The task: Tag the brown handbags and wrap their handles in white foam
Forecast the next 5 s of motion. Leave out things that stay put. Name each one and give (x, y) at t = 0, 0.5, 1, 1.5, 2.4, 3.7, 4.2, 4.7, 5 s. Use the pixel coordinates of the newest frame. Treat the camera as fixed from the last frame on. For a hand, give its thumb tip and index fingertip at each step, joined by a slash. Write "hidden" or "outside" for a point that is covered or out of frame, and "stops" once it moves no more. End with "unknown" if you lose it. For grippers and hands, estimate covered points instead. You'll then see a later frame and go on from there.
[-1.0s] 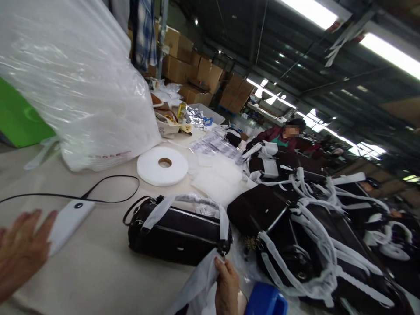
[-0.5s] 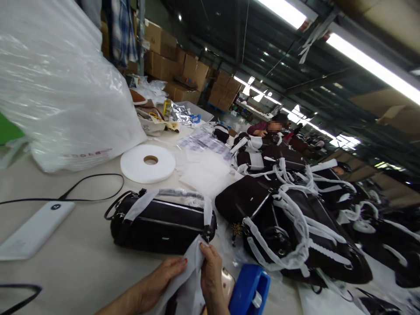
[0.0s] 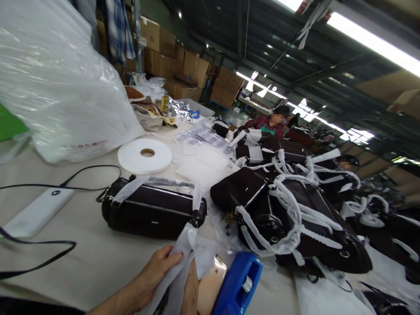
white foam wrapping strip: (177, 267) (178, 267) (179, 266) (177, 270) (169, 278) (172, 276) (174, 275) (176, 260) (170, 271)
left hand: (183, 253)/(185, 252) (185, 266)/(189, 247) (180, 291)/(192, 245) (180, 280)/(187, 248) (177, 275)/(175, 279) (181, 270)/(183, 267) (181, 270)/(182, 277) (175, 271)/(175, 281) (175, 270)/(175, 278)
right hand: (182, 279)/(185, 263) (179, 273)/(181, 261) (175, 274)/(178, 260) (176, 265)/(180, 259) (178, 261)/(180, 255) unknown

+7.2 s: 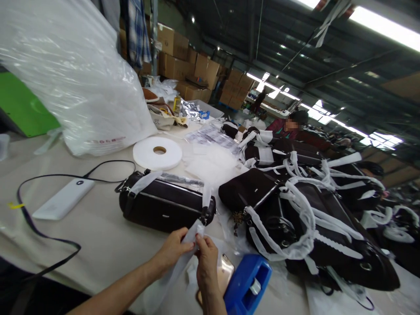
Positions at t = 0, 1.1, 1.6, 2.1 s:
white foam wrapping strip: (178, 262) (182, 260) (185, 255) (185, 254)
right hand: (197, 235)/(196, 239) (248, 308)/(244, 312) (246, 282)/(247, 277) (198, 259)/(195, 268)

